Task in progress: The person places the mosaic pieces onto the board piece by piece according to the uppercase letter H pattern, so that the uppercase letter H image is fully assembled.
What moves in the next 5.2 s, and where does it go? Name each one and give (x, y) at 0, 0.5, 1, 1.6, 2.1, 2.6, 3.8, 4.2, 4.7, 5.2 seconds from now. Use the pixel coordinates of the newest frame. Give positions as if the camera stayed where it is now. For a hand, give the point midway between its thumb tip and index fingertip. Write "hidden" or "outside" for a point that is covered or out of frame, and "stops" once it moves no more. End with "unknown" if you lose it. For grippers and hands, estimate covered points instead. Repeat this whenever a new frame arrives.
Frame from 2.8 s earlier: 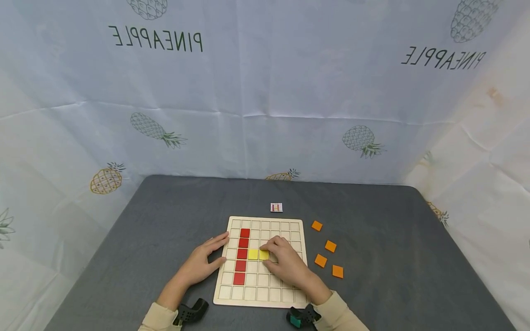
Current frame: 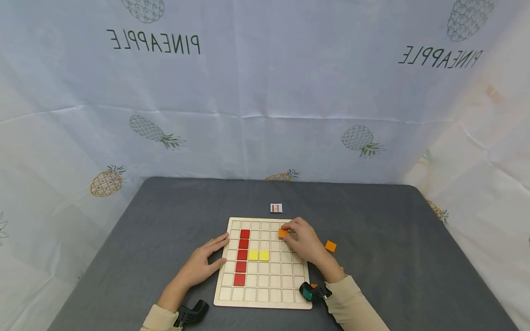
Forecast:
orange square mosaic tile: (330, 246) (330, 246) (330, 246) (330, 246) (330, 246) (329, 247) (275, 245) stops
right hand: (282, 235) (274, 237) (284, 235) (328, 248) (332, 251) (330, 251) (275, 246) (275, 247) (277, 246) (301, 250)

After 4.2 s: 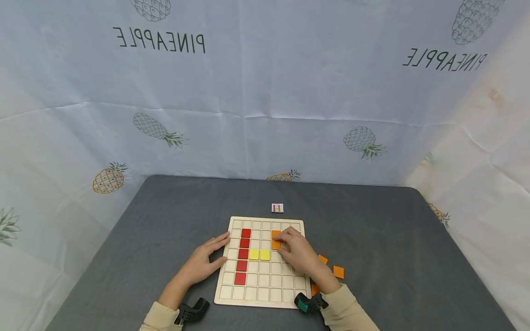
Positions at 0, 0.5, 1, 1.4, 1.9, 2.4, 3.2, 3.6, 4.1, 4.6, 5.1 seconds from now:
orange square mosaic tile: (323, 259) (323, 259) (322, 260) (321, 261) (321, 262) (319, 259) (288, 255) (279, 256) stops
right hand: (276, 247) (278, 246) (302, 250) (317, 261) (320, 265) (317, 262) (285, 259) (275, 259) (273, 259) (278, 257) (312, 260)

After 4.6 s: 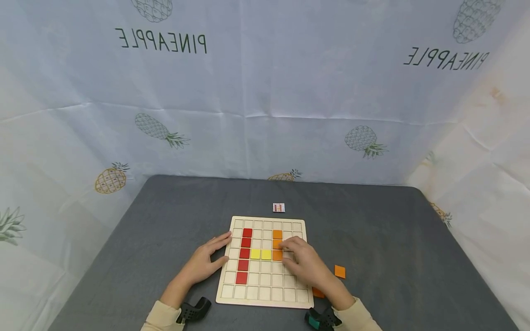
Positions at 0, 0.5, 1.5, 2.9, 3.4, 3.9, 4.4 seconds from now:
orange square mosaic tile: (340, 272) (340, 271) (340, 270) (280, 267) stops
right hand: (280, 256) (314, 259) (337, 274) (275, 270) (274, 271) (292, 270) (313, 291)

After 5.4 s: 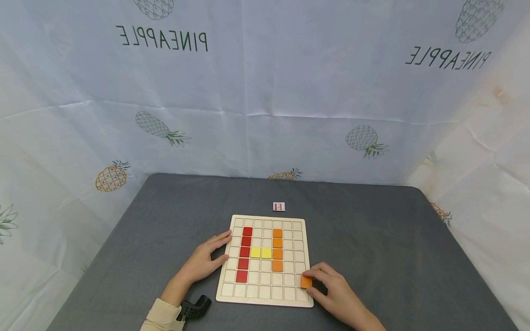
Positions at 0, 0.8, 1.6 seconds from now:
orange square mosaic tile: (306, 282) (280, 278) (279, 278)
right hand: (304, 287) (277, 284) (276, 284)

